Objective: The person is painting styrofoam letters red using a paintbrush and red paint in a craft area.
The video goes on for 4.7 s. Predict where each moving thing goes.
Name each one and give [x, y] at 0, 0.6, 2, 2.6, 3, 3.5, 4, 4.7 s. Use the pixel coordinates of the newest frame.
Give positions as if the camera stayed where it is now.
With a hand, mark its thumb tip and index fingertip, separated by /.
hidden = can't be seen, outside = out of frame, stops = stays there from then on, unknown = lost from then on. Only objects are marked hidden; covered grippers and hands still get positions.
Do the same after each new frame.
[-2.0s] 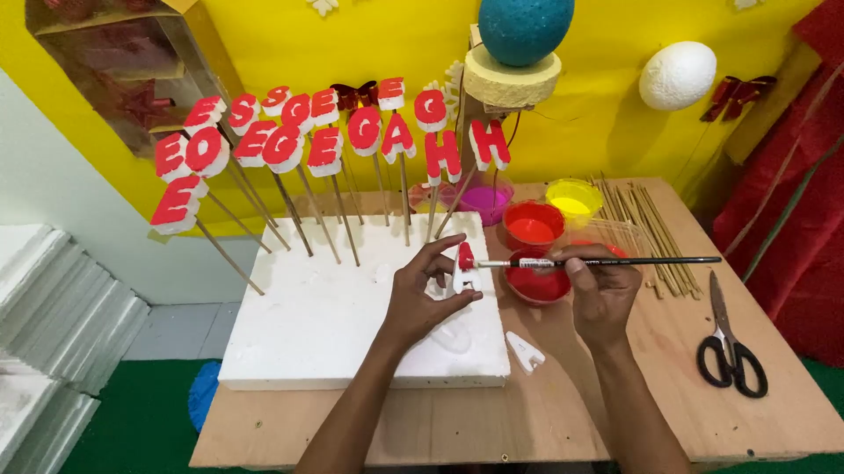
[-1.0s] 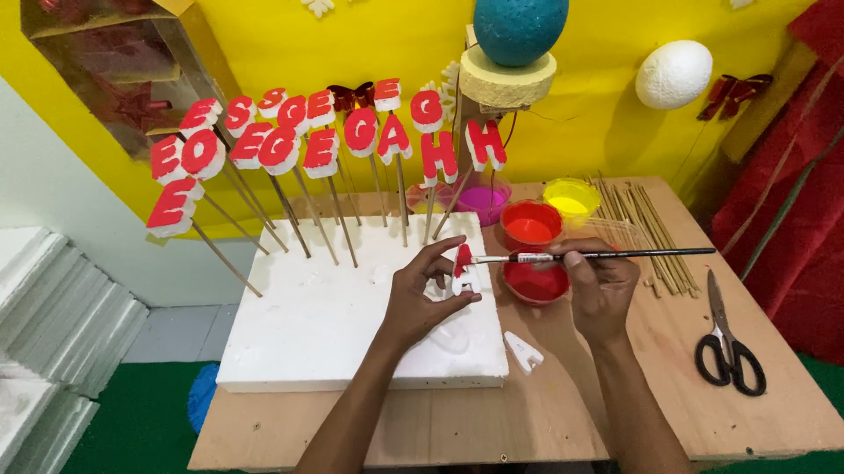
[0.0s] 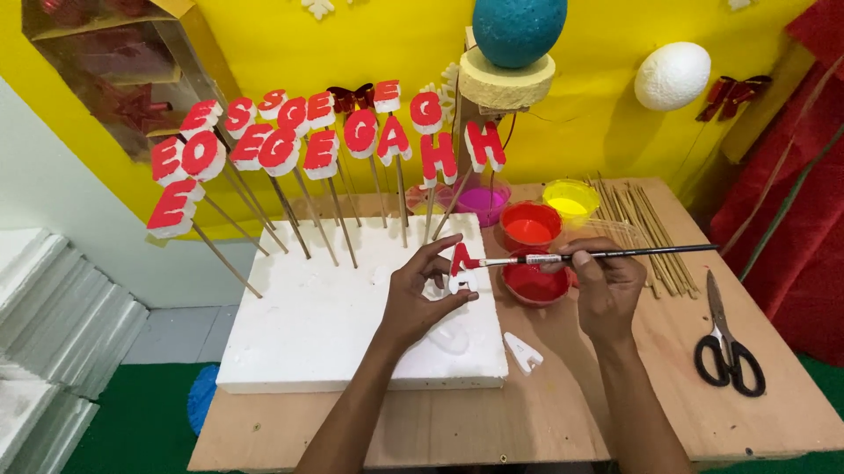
black-handled paintbrush: [592, 255] [589, 257] [581, 265] [577, 269] [579, 270] [584, 265] [589, 266] [595, 264]
right hand: [576, 247]/[561, 249] [573, 252]/[564, 248] [551, 262]/[545, 259] [542, 268]/[536, 265] [550, 266]/[543, 269] [558, 259]/[551, 260] [557, 259]/[552, 262] [574, 252]/[565, 253]

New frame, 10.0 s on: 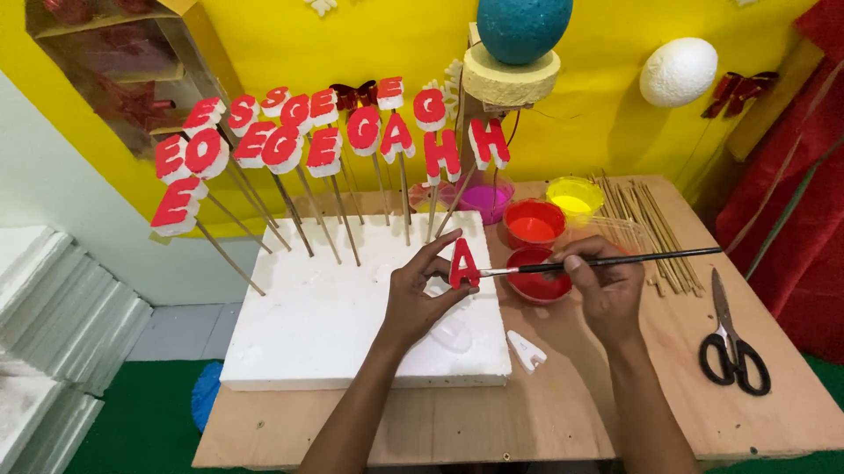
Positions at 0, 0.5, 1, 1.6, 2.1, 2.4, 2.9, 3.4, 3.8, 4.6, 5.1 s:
black-handled paintbrush: [595, 262] [600, 260] [600, 256] [598, 255] [597, 259] [601, 257] [603, 261] [620, 243] [570, 225] [617, 224] [598, 255]
right hand: [566, 255]/[558, 256] [573, 248]/[565, 252] [573, 245]/[562, 245] [573, 243]/[564, 245] [567, 248]/[559, 250] [575, 245]/[566, 248] [578, 252]/[569, 256] [618, 231]/[610, 242] [553, 242]/[562, 244] [596, 234]/[602, 248] [589, 236]/[575, 256]

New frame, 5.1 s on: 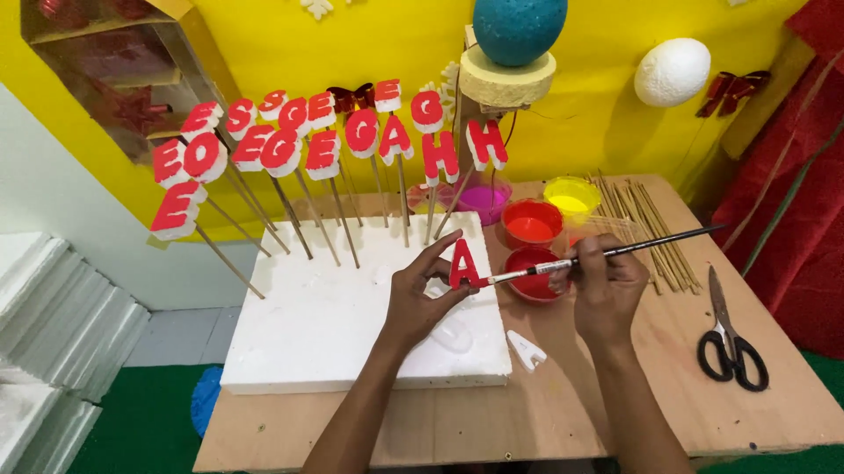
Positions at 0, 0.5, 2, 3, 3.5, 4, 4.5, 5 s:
right hand: [588, 236]/[574, 257] [570, 238]/[555, 258] [560, 249]/[549, 264] [555, 264]/[552, 262] [588, 247]/[579, 246] [574, 252]/[567, 254] [579, 244]/[569, 247] [580, 247]/[571, 248]

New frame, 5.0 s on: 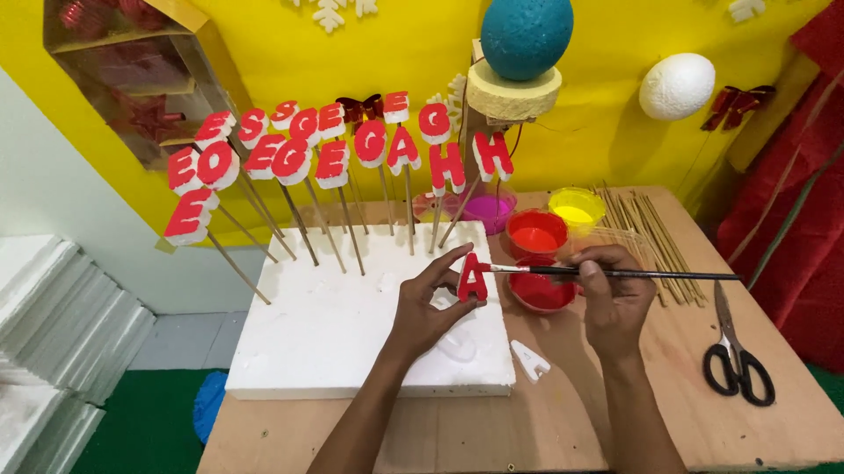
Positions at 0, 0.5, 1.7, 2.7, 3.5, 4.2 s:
right hand: [584, 257]/[574, 258] [585, 254]/[573, 255] [558, 262]/[548, 264] [572, 265]/[559, 268] [562, 275]/[549, 275] [563, 273]/[552, 272]

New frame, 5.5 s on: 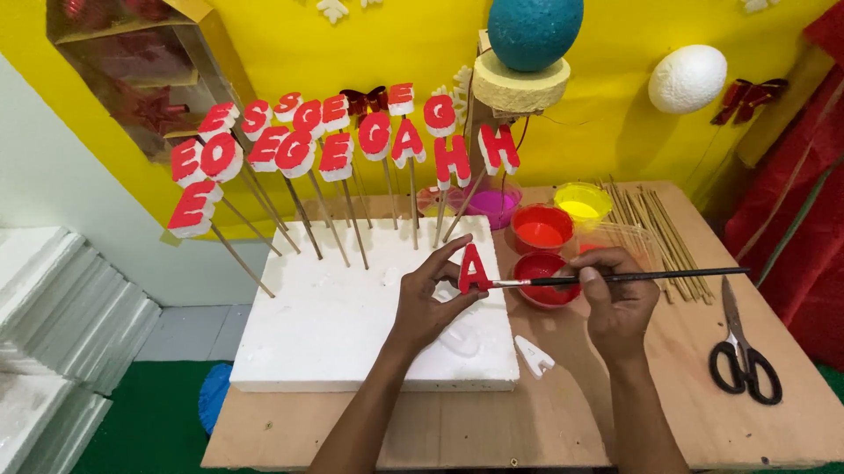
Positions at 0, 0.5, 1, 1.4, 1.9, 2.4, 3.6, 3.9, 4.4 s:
right hand: [585, 265]/[574, 265] [587, 262]/[580, 257] [604, 253]/[593, 250] [590, 250]/[579, 250] [600, 250]/[591, 247] [599, 247]/[587, 247] [592, 250]/[580, 250] [587, 251]/[577, 251] [575, 262]/[565, 261]

